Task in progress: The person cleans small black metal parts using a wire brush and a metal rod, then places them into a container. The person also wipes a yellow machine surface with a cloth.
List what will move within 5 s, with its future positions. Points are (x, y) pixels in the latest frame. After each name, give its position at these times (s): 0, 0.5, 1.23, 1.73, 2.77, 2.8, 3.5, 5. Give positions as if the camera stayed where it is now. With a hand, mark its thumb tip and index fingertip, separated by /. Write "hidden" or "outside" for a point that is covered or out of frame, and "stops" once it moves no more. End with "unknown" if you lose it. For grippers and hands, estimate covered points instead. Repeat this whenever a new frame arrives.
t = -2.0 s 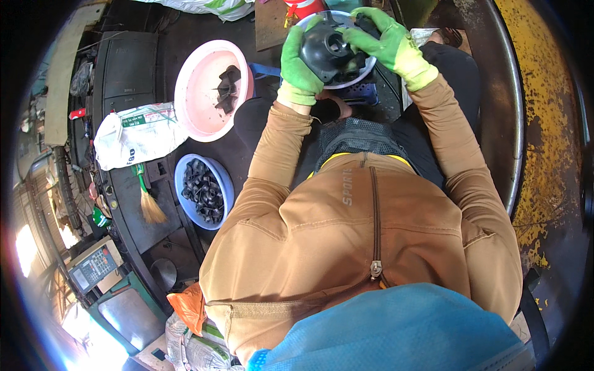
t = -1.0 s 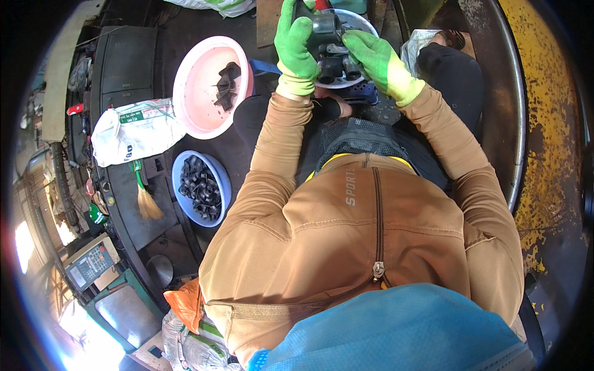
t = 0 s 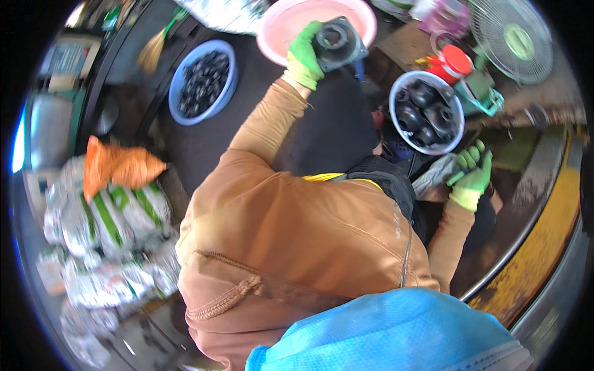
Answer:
black horn-shaped part with square flange: (336, 44) (242, 117) hidden hidden hidden hidden hidden hidden
black horn-shaped part with square flange: (442, 119) (442, 119) (442, 119) (464, 108) (454, 165) (455, 163) (476, 154) (475, 155)
black and green trimming tool: (463, 173) (464, 167) (475, 166) (472, 137) hidden hidden hidden hidden
left hand: (324, 39)/(325, 29) (244, 120)/(240, 115) (429, 111)/(434, 98) (460, 115)/(463, 88) (444, 169)/(469, 169) (442, 165)/(469, 169) (473, 165)/(488, 143) (469, 165)/(487, 152)
right hand: (490, 151)/(479, 144) (482, 140)/(471, 136) (494, 153)/(486, 144) (471, 140)/(470, 133) (434, 158)/(444, 132) (442, 154)/(445, 129) (446, 146)/(466, 130) (445, 148)/(463, 132)

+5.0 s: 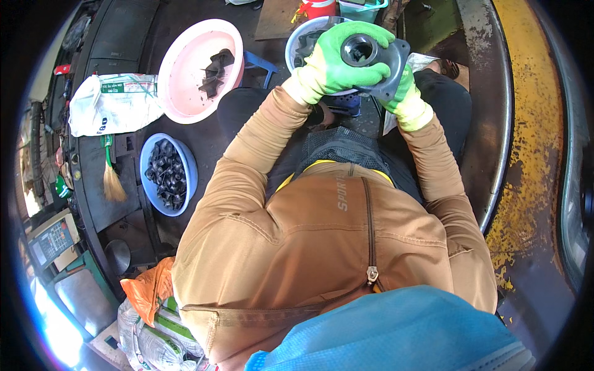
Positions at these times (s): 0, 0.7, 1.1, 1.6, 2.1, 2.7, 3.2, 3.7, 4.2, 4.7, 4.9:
black horn-shaped part with square flange: (373, 61) (303, 27) (326, 33) (357, 52) (339, 42) (341, 53) (344, 59) (339, 38) (343, 30) (356, 33) (346, 60)
black and green trimming tool: hidden (392, 60) (392, 58) (401, 63) (410, 68) (356, 46) (355, 53) (356, 44) (370, 39) (385, 35) (374, 52)
left hand: (382, 74)/(388, 45) (339, 21)/(335, 14) (339, 36)/(341, 17) (375, 61)/(385, 50) (361, 54)/(367, 40) (352, 67)/(347, 44) (345, 72)/(350, 41) (347, 53)/(351, 28) (351, 46)/(350, 21) (367, 53)/(326, 5) (318, 24)/(346, 24)
right hand: (356, 77)/(357, 48) (402, 39)/(378, 43) (386, 37)/(378, 32) (364, 45)/(378, 23) (417, 27)/(408, 23) (371, 57)/(362, 43) (368, 64)/(360, 50) (363, 56)/(360, 42) (353, 54)/(345, 57) (373, 35)/(372, 26) (366, 60)/(359, 38)

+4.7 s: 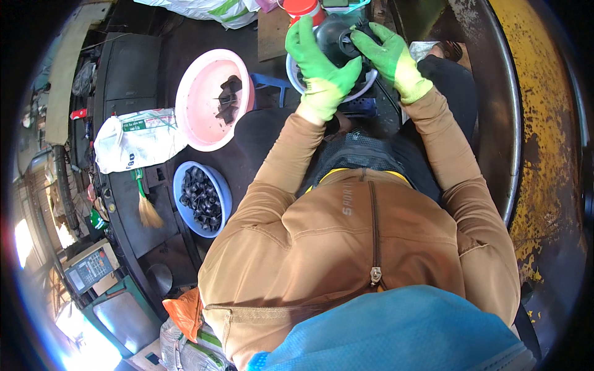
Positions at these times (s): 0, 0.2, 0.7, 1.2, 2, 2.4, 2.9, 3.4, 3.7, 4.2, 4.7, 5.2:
black horn-shaped part with square flange: (338, 39) (335, 69) (315, 62) (303, 54) (316, 42) (295, 54) (220, 113) hidden hidden hidden hidden hidden
black and green trimming tool: (368, 33) (362, 53) (342, 53) (334, 51) (353, 74) (390, 50) (402, 61) (388, 75) (342, 90) hidden hidden hidden
left hand: (355, 57)/(300, 20) (299, 41)/(329, 32) (278, 48)/(314, 33) (272, 49)/(290, 21) (317, 56)/(291, 10) (258, 61)/(280, 30) (220, 135)/(210, 123) (230, 210)/(229, 211) (211, 149)/(204, 145) (340, 82)/(357, 80) (342, 87)/(345, 90) (341, 89)/(355, 88)
right hand: (355, 37)/(355, 27) (356, 63)/(343, 43) (354, 63)/(342, 48) (345, 61)/(335, 48) (346, 56)/(334, 70) (392, 28)/(376, 31) (394, 26)/(381, 35) (366, 40)/(358, 50) (332, 65)/(324, 67) (554, 190)/(580, 197) unknown

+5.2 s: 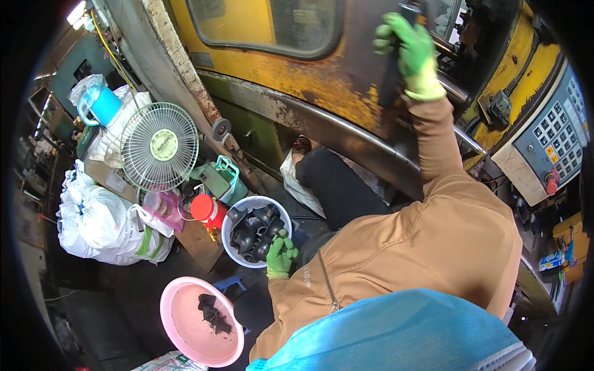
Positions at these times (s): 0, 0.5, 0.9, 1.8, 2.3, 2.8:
black horn-shaped part with square flange: hidden hidden hidden outside (231, 168) (213, 320)
yellow sliding machine door with window: (292, 42) (248, 16) (254, 28) stops
left hand: (277, 240)/(283, 232) (244, 268)/(250, 260) (214, 279)/(220, 269) (276, 155)/(267, 151) (239, 181)/(219, 181) (199, 325)/(208, 327)
right hand: (395, 20)/(388, 23) (312, 8)/(307, 11) outside outside (262, 82)/(251, 68) (280, 21)/(284, 10)

